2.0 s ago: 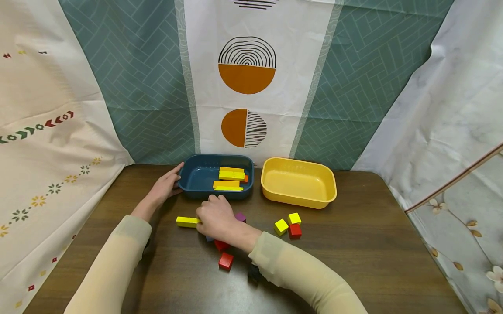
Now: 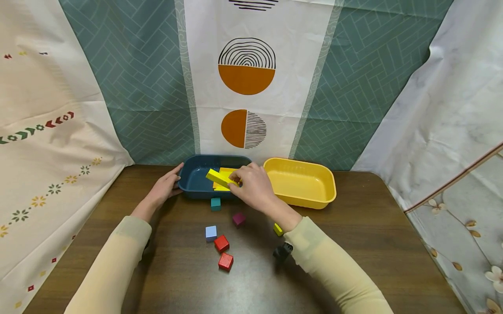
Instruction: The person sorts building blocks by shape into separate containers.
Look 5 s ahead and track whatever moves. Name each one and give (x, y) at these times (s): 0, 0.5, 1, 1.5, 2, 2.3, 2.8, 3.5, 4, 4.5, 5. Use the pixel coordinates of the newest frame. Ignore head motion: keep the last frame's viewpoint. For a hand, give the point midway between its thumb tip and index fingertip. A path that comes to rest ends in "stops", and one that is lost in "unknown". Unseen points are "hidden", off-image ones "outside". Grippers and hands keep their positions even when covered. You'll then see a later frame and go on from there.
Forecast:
long yellow block: (219, 179) (226, 169) (229, 165) (233, 163) (233, 166) (231, 168) (226, 172) (223, 181) stops
right hand: (227, 183) (234, 174) (236, 170) (239, 169) (239, 170) (237, 171) (232, 175) (232, 170) (233, 168) (244, 165) (261, 165)

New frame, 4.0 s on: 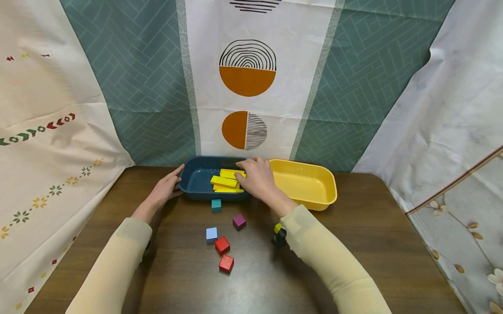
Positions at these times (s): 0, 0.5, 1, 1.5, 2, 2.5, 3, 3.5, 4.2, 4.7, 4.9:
right hand: (234, 169) (245, 167) (262, 166) (290, 163) (320, 158) (337, 160) (339, 169) (336, 178) (334, 183) stops

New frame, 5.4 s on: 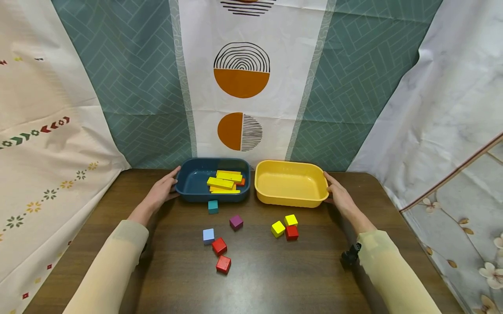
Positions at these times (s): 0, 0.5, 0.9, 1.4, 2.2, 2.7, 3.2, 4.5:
left hand: (175, 173) (175, 173) (155, 165) (158, 161) (197, 208) (201, 230) (204, 238) (203, 234)

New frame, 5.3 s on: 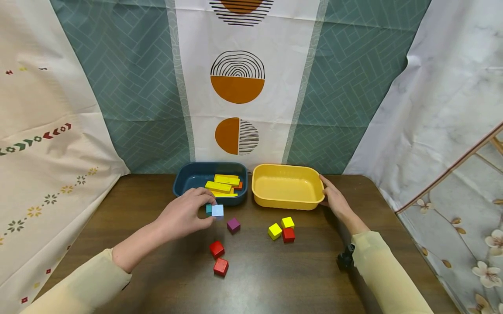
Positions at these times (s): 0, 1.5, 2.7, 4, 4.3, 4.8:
light blue cube: (218, 211) (258, 176) (272, 182) stops
left hand: (211, 214) (254, 178) (260, 175) (245, 169) (240, 175) (233, 194)

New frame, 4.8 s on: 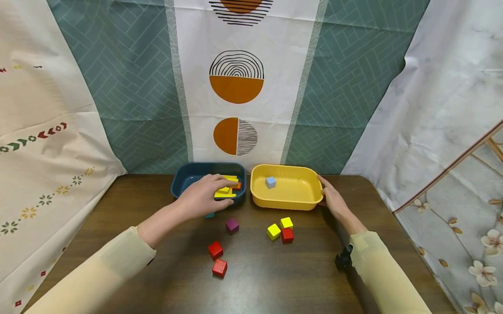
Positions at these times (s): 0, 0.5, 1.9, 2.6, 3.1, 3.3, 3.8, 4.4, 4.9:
red cube: (215, 250) (215, 250) (215, 250) (215, 249) (215, 249) (217, 246) (222, 233) (236, 205) (249, 189)
left hand: (232, 195) (225, 215) (212, 247) (212, 249) (212, 249) (213, 246) (217, 235) (232, 208) (244, 191)

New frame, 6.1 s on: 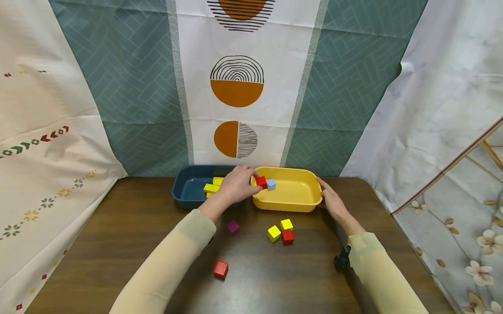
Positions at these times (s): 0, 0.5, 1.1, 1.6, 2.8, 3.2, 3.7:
red cube: (261, 182) (264, 184) (262, 196) stops
left hand: (257, 184) (259, 187) (258, 179) (255, 181) (231, 209) (223, 220) (219, 238)

